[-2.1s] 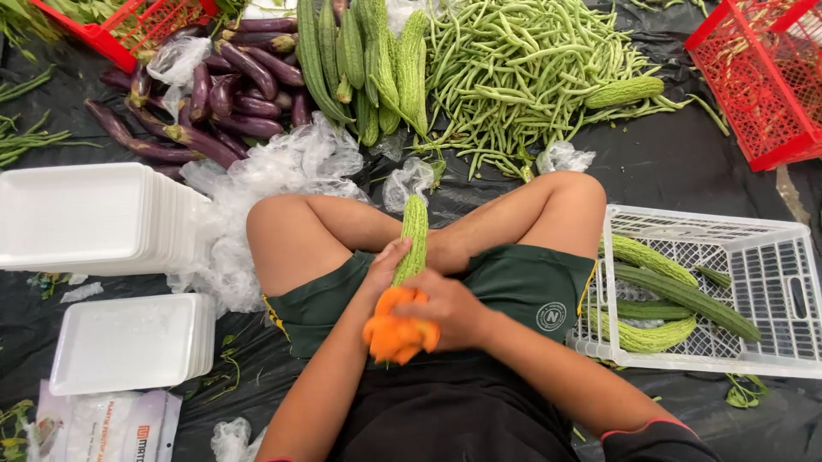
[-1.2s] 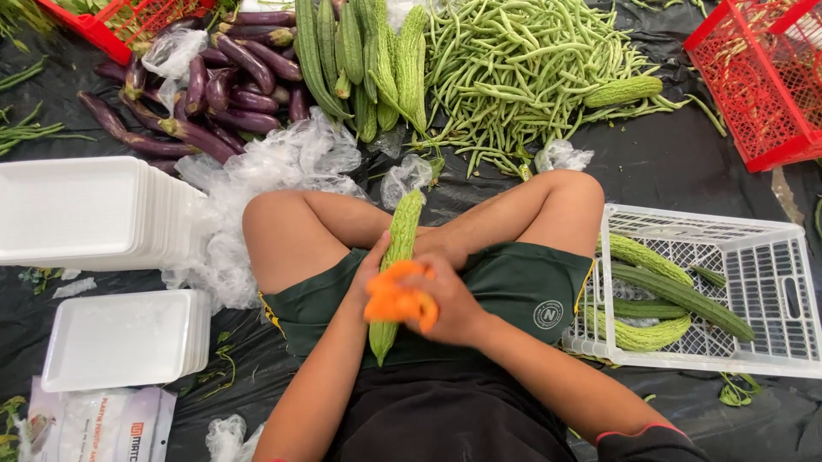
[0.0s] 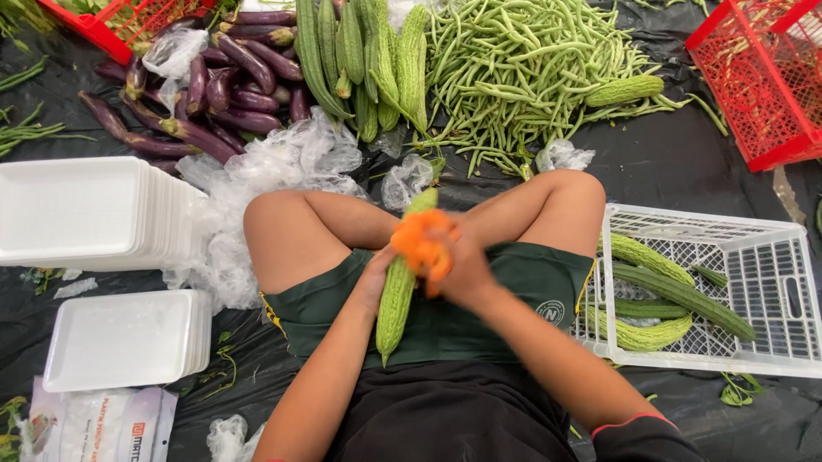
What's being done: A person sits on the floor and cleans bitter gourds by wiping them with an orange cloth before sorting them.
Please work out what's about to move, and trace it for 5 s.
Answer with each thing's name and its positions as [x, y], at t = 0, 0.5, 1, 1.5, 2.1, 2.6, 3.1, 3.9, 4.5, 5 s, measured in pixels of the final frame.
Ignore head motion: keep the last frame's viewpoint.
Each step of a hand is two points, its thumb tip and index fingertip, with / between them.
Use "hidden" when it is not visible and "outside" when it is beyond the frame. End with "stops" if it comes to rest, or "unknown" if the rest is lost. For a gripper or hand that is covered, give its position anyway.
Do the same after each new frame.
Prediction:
light green bitter gourd: [399, 282] [397, 269] [407, 283] [404, 277] [397, 267] [411, 289] [407, 278] [406, 285] [400, 254] [404, 296]
orange cloth: [424, 248] [402, 343] [455, 222] [444, 242] [412, 333] [449, 229] [441, 242] [432, 247] [400, 295] [425, 257]
left hand: [395, 246]/[407, 241] [389, 238]/[396, 235] [408, 241]/[424, 259] [403, 243]/[417, 250] [393, 235]/[393, 234] [415, 248]/[423, 248] [406, 244]/[409, 246] [415, 249]/[415, 239] [395, 246]/[400, 238] [411, 250]/[421, 253]
right hand: [420, 261]/[431, 232] [407, 359]/[397, 331] [454, 224]/[461, 200] [444, 250]/[451, 223] [411, 346]/[407, 327] [450, 233]/[453, 205] [444, 249]/[446, 220] [437, 248]/[439, 219] [404, 317]/[404, 286] [428, 273]/[428, 232]

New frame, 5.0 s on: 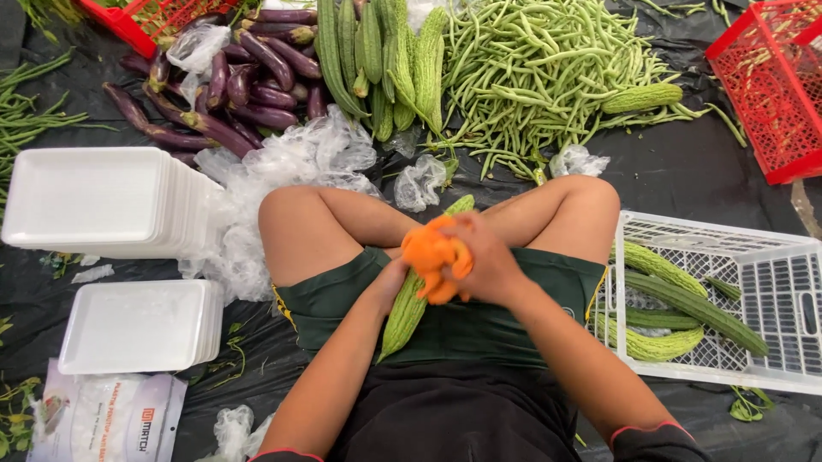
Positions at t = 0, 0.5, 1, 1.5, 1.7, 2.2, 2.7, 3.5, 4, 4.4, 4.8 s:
light green bitter gourd: [412, 295] [407, 289] [408, 297] [414, 280] [417, 243] [411, 303] [405, 303] [421, 282] [414, 271] [418, 259] [418, 280]
orange cloth: [435, 257] [419, 261] [428, 274] [440, 240] [419, 278] [435, 264] [421, 273] [461, 219] [414, 337] [424, 294] [447, 241]
left hand: [420, 250]/[431, 252] [411, 236]/[417, 245] [414, 244]/[426, 248] [415, 240]/[431, 246] [402, 231]/[424, 238] [415, 243]/[426, 245] [396, 239]/[414, 243] [421, 240]/[436, 252] [413, 239]/[426, 251] [426, 233]/[420, 236] [418, 242]/[430, 243]
right hand: [438, 273]/[439, 232] [421, 278]/[426, 250] [430, 284]/[429, 251] [441, 257]/[448, 225] [423, 295]/[427, 266] [436, 272]/[440, 243] [422, 294]/[431, 264] [465, 224]/[480, 194] [427, 351]/[416, 325] [426, 300]/[421, 274] [448, 247]/[450, 219]

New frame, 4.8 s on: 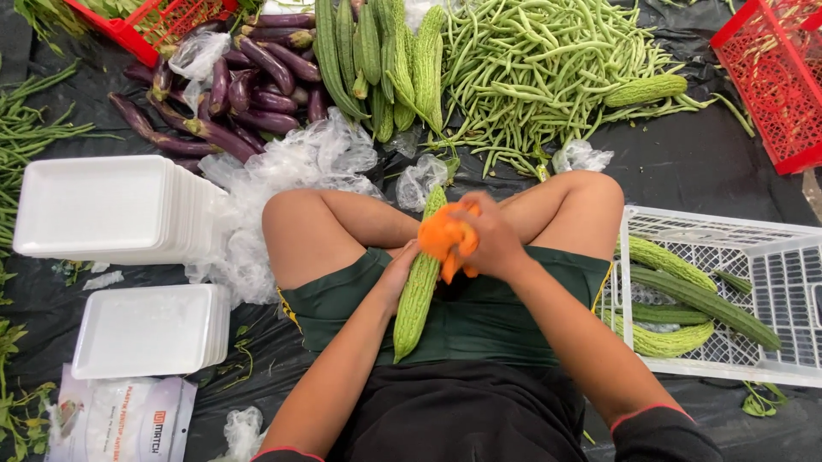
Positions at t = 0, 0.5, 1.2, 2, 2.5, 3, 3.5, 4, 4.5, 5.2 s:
light green bitter gourd: [420, 278] [414, 272] [415, 299] [420, 266] [423, 287] [415, 276] [423, 288] [411, 276] [422, 288] [407, 296]
orange cloth: [448, 239] [419, 282] [431, 269] [416, 317] [456, 220] [404, 344] [459, 216] [405, 340] [453, 221] [432, 270]
left hand: [419, 240]/[431, 241] [411, 237]/[432, 248] [424, 243]/[440, 266] [429, 233]/[415, 236] [429, 248]/[432, 246] [411, 242]/[412, 237] [425, 249]/[431, 237] [400, 235]/[421, 247] [423, 247]/[422, 238] [421, 251]/[422, 245]
right hand: [448, 245]/[450, 216] [425, 304]/[423, 273] [431, 286]/[433, 252] [418, 333]/[416, 301] [458, 231]/[467, 206] [409, 359]/[402, 333] [462, 222]/[469, 198] [418, 357]/[404, 330] [458, 225]/[465, 203] [435, 276]/[438, 247]

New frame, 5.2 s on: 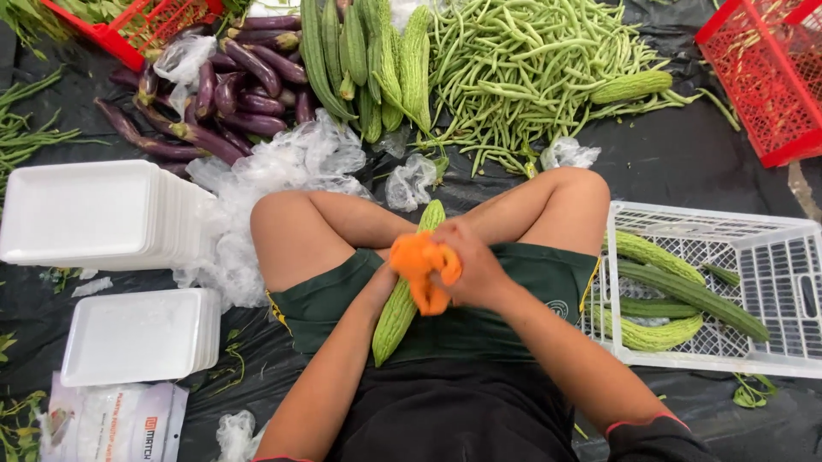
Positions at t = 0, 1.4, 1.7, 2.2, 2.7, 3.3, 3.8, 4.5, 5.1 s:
light green bitter gourd: [402, 295] [399, 287] [405, 275] [414, 285] [407, 275] [404, 291] [409, 290] [402, 297] [418, 290]
orange cloth: [424, 268] [415, 257] [398, 327] [451, 224] [412, 322] [419, 259] [442, 279] [422, 278] [454, 227]
left hand: [414, 250]/[416, 244] [384, 237]/[400, 241] [395, 233]/[417, 245] [416, 246]/[427, 244] [399, 238]/[417, 241] [405, 244]/[423, 234] [418, 249]/[417, 239] [410, 245]/[416, 248] [428, 250]/[435, 256]
right hand: [428, 274]/[430, 245] [423, 279]/[431, 252] [407, 346]/[399, 318] [456, 231]/[458, 207] [423, 338]/[413, 315] [426, 271]/[427, 249] [445, 283]/[440, 254] [429, 294]/[429, 263] [460, 235]/[462, 208]

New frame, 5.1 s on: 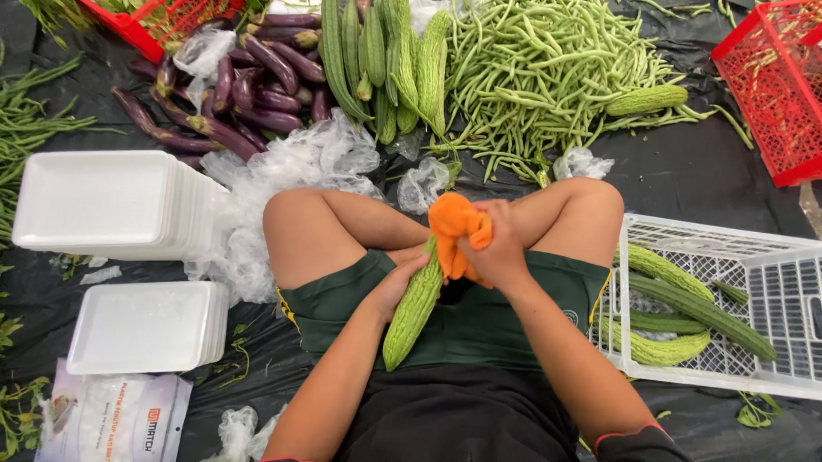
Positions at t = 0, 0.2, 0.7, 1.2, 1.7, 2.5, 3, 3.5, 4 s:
light green bitter gourd: [420, 294] [403, 294] [410, 294] [408, 262] [417, 297] [408, 277] [412, 298] [412, 298] [406, 304]
orange cloth: [459, 232] [424, 272] [433, 259] [414, 303] [445, 242] [414, 323] [433, 263] [431, 278] [431, 283]
left hand: [432, 254]/[438, 261] [416, 256]/[429, 266] [416, 248]/[433, 256] [402, 241]/[415, 258] [416, 250]/[427, 249] [407, 246]/[413, 247] [410, 258]/[421, 248] [412, 255]/[422, 252] [415, 247]/[424, 248]
right hand: [465, 241]/[468, 213] [431, 285]/[431, 262] [437, 264]/[442, 237] [424, 313]/[418, 299] [450, 249]/[455, 219] [430, 329]/[414, 307] [440, 274]/[437, 251] [440, 293]/[433, 267] [440, 296]/[434, 260]

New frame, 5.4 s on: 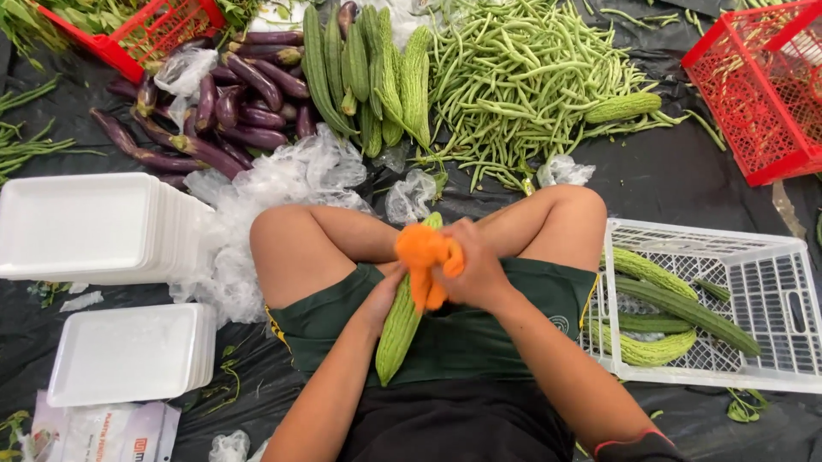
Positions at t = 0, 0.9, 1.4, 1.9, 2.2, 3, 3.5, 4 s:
light green bitter gourd: [403, 305] [409, 304] [410, 307] [405, 311] [397, 323] [408, 311] stops
orange cloth: [428, 261] [443, 265] [443, 268] [435, 271] [418, 308] [434, 271] [448, 272] [448, 264]
left hand: [404, 256]/[420, 264] [419, 257]/[421, 252] [418, 258]/[417, 255] [417, 261]/[422, 261] [404, 267]/[415, 267] [415, 263]/[423, 253] [427, 261]/[419, 258] [420, 256]/[421, 250]
right hand: [436, 266]/[435, 241] [445, 273]/[444, 246] [445, 275]/[444, 247] [437, 279]/[442, 247] [425, 322]/[418, 290] [436, 278]/[439, 257] [447, 276]/[447, 251] [450, 269]/[458, 252]

